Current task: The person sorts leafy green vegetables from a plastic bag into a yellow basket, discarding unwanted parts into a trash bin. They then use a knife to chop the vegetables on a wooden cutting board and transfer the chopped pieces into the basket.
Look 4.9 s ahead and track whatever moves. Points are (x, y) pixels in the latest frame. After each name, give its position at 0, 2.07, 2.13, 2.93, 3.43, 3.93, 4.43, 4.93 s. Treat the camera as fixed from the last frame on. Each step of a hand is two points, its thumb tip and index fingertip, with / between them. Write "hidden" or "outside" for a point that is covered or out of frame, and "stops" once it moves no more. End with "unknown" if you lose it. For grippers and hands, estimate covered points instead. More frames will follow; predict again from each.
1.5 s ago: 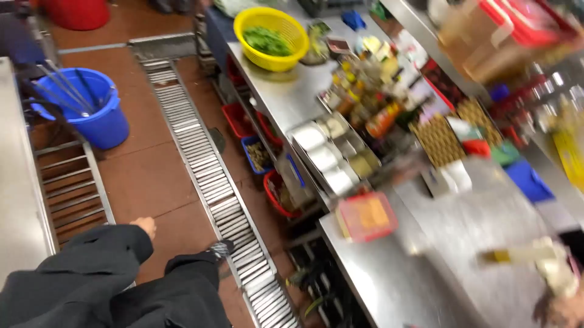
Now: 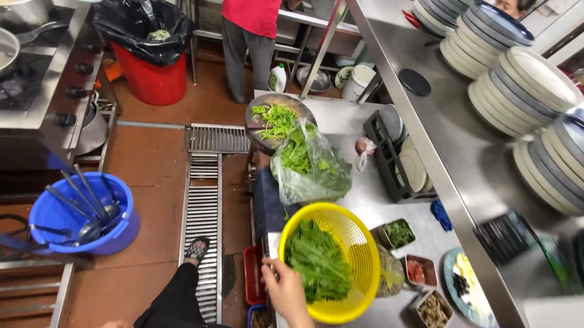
yellow plastic basket: (329, 262) (332, 242) stops
red trash bin with black liner: (148, 46) (168, 59) (175, 58) (197, 107) (199, 115) (202, 106) (203, 113) (203, 111)
wooden-handled cleaver: hidden hidden hidden (271, 138) (275, 118) (302, 126) (286, 141) (292, 149)
left hand: (122, 318)/(129, 314) (150, 54)/(152, 58) (151, 52)/(154, 58) (184, 136)/(184, 136) (197, 157)/(197, 167) (199, 135)/(198, 144) (170, 137)/(174, 144) (168, 144)/(167, 148)

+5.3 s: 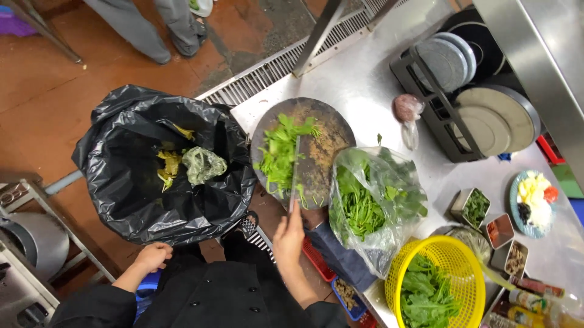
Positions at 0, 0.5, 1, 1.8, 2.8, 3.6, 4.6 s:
wooden-handled cleaver: (296, 173) (288, 162) (270, 178) (222, 168) (315, 149) stops
clear plastic bag of greens: (376, 205) (376, 205) (376, 205) (376, 205) (370, 197) (441, 208) (417, 210)
pile of vegetable trimmings: (281, 153) (166, 172) stops
left hand: (167, 251)/(173, 250) (159, 267)/(163, 266) (157, 264)/(162, 262) (133, 246)/(135, 245) (187, 222)/(190, 218) (455, 136)/(445, 134) (406, 168)/(393, 166)
right hand: (285, 219)/(296, 199) (285, 197)/(291, 179) (279, 224)/(283, 205) (240, 226)/(243, 206) (391, 225)/(412, 232) (526, 249)/(517, 245) (448, 262)/(440, 259)

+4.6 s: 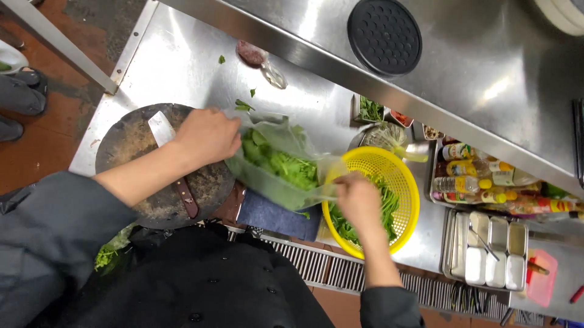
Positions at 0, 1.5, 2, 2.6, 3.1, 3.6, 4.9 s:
clear plastic bag of greens: (281, 162) (263, 165) (273, 170) (274, 162) (270, 161) (267, 167) (266, 169)
left hand: (234, 136)/(224, 140) (265, 201)/(276, 189) (262, 184)/(275, 176) (270, 181)/(292, 148) (266, 160)/(285, 144) (249, 177)/(260, 141) (268, 175)/(268, 140)
right hand: (339, 186)/(335, 186) (316, 182)/(310, 174) (329, 200)/(327, 189) (338, 193)/(340, 179) (334, 200)/(336, 183) (337, 203)/(330, 184) (300, 217)/(307, 207)

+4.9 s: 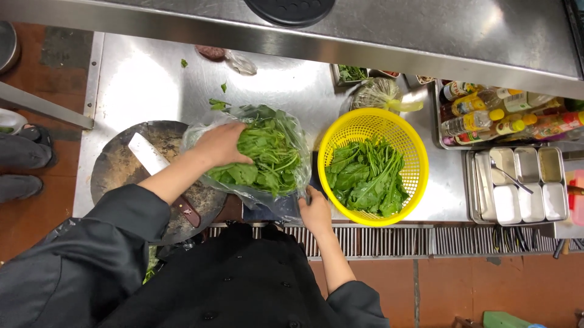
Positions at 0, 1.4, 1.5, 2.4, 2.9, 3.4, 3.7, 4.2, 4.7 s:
clear plastic bag of greens: (251, 159) (255, 162) (253, 160) (260, 167) (268, 150) stops
bunch of leafy greens: (260, 155) (262, 164) (261, 164) (261, 146) (276, 153) (281, 144) (282, 155) (266, 159) (251, 163)
left hand: (254, 165)/(247, 130) (264, 178)/(254, 148) (261, 183)/(254, 147) (245, 124)/(247, 118) (288, 141)/(269, 119) (280, 109)/(277, 108) (273, 128)/(278, 127) (218, 119)/(225, 116) (230, 115)/(223, 121)
right hand: (301, 199)/(308, 187) (304, 204)/(303, 195) (303, 206)/(303, 196) (293, 203)/(292, 194) (281, 155)/(313, 126) (288, 122)/(305, 105) (300, 125)/(310, 116) (349, 101)/(346, 102) (267, 119)/(280, 121)

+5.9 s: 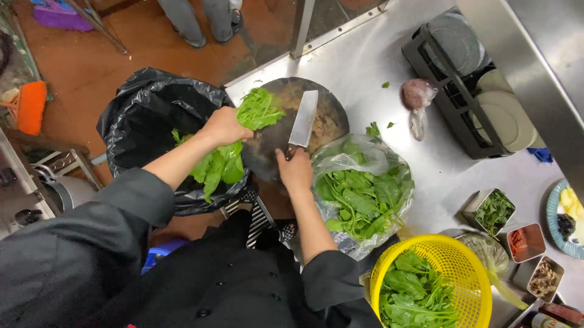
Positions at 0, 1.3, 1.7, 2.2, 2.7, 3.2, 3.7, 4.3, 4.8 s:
wooden-handled cleaver: (302, 126) (277, 144) (277, 143) (295, 125) (312, 123) stops
bunch of leafy greens: (235, 137) (233, 141) (228, 141) (234, 141) (230, 158) (213, 147) (206, 153) (216, 149) (182, 147)
left hand: (253, 134)/(244, 133) (267, 140)/(257, 143) (267, 139)/(256, 144) (264, 113)/(256, 120) (231, 118)/(230, 123) (204, 95)/(215, 100) (154, 121)/(153, 130) (137, 128)/(141, 128) (175, 128)/(182, 135)
right hand: (280, 151)/(290, 154) (277, 172)/(283, 184) (273, 173)/(282, 178) (285, 167)/(291, 166) (284, 162)/(295, 153) (208, 143)/(219, 134) (210, 153)/(222, 147) (215, 148)/(232, 142) (163, 144)/(184, 134)

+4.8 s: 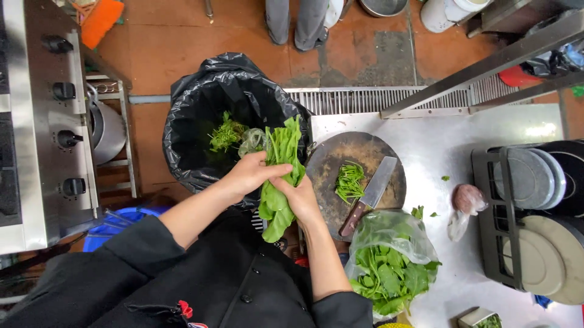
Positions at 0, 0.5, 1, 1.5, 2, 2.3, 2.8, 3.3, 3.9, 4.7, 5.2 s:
clear plastic bag of greens: (392, 261) (392, 261) (392, 261) (392, 261) (392, 261) (392, 261) (393, 273) (380, 267) (393, 289) stops
bunch of leafy greens: (281, 178) (264, 173) (256, 174) (314, 187) outside outside stops
second bunch of leafy greens: hidden hidden hidden hidden (396, 277) (396, 277) (399, 287) (376, 269) (406, 283) (385, 287) (390, 294)
single green leaf with long stem: hidden hidden hidden hidden hidden hidden hidden hidden (437, 289) outside outside
left hand: (290, 164)/(282, 163) (274, 156)/(261, 153) (239, 166)/(236, 157) (317, 183)/(308, 168) outside outside (386, 295)/(403, 286) (373, 255)/(374, 254) (405, 269)/(416, 257) (382, 277)/(397, 269) (399, 290)/(405, 290)
right hand: (270, 170)/(281, 161) (275, 166)/(280, 160) (270, 167)/(270, 162) (312, 199)/(318, 185) outside outside (362, 307)/(359, 302) (387, 312)/(381, 310) (407, 327)/(405, 318) outside outside

